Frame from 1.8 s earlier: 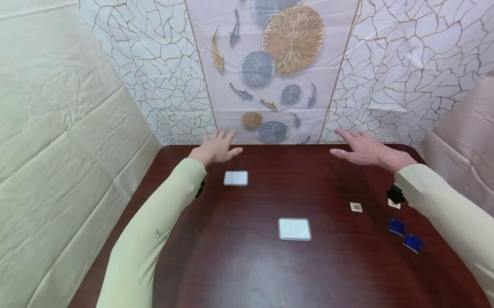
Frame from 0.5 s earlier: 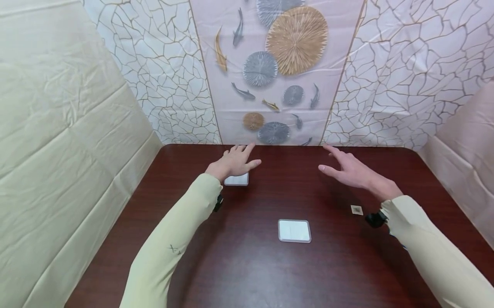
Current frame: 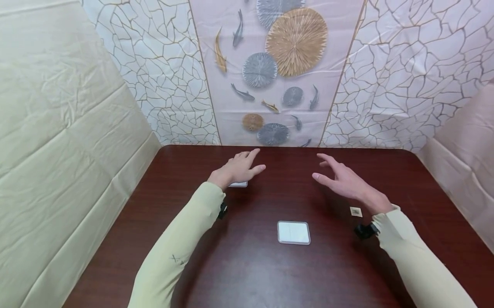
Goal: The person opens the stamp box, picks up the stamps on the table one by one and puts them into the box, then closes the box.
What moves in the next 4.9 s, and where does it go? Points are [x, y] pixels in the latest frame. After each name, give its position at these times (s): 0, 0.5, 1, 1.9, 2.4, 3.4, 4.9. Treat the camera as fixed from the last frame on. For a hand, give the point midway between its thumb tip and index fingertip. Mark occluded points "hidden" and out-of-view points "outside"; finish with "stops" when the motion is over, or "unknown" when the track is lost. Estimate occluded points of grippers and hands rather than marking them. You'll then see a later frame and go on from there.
left hand: [267, 158] [272, 167] [279, 181] [288, 204] [286, 214] [289, 230] [289, 231]
right hand: [319, 164] [315, 176] [310, 187] [306, 210] [303, 217] [298, 231] [297, 233]

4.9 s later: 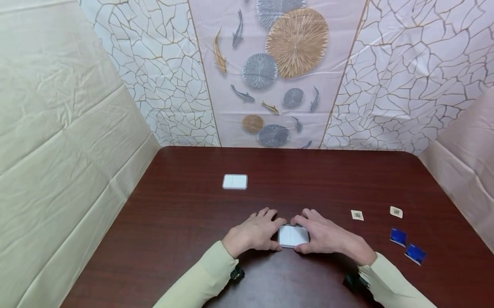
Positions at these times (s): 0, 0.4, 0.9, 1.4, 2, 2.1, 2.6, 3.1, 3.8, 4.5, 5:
clear plastic box lid: [294, 235] [295, 235] [294, 234] [295, 234] [295, 233] [296, 232] [300, 223] [298, 215] [295, 209] stops
right hand: [297, 236] [297, 236] [298, 236] [299, 236] [303, 232] [304, 231] [305, 221] [303, 215] [299, 209] stops

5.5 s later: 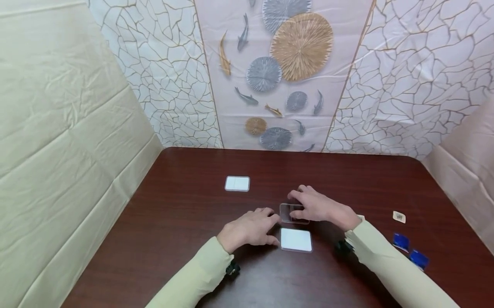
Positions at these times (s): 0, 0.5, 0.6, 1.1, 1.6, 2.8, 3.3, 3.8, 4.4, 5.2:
left hand: [284, 232] [276, 218] [273, 214] [263, 199] [255, 193] [237, 181] stops
right hand: [294, 206] [288, 198] [286, 197] [276, 193] [268, 188] [253, 182] [250, 181] [247, 181] stops

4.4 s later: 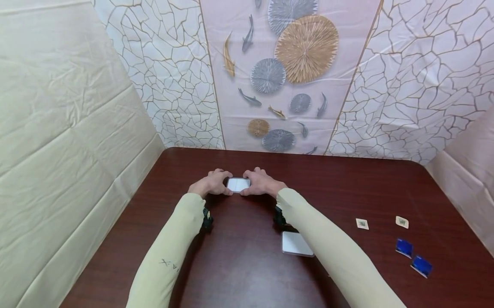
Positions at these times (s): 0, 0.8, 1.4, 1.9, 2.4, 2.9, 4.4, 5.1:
clear plastic box lid: [239, 184] [239, 185] [242, 179] [244, 173] stops
right hand: [247, 185] [247, 185] [252, 180] [253, 175] [252, 174] [252, 173] [256, 170] [262, 171]

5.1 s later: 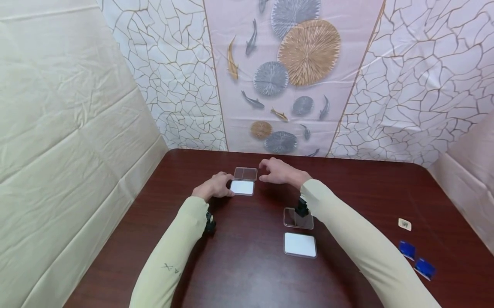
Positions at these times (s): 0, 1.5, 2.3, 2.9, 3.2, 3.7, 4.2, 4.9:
right hand: [265, 173] [285, 180] [308, 187] [327, 197] [339, 203] [356, 212] [365, 221] [369, 225]

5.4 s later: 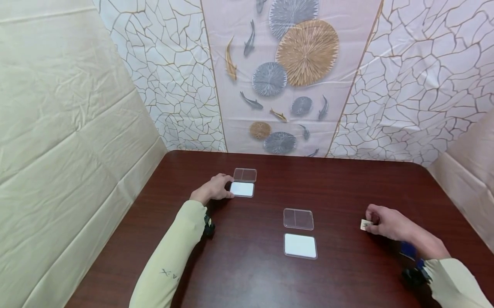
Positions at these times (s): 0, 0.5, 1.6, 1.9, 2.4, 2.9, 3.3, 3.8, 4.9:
small cream postage stamp: [366, 225] [366, 222] [341, 202] [331, 199] [313, 195] [295, 191] [280, 190] [267, 189] [246, 186]
right hand: [370, 225] [370, 223] [344, 203] [335, 199] [316, 195] [298, 192] [284, 191] [271, 189] [249, 186]

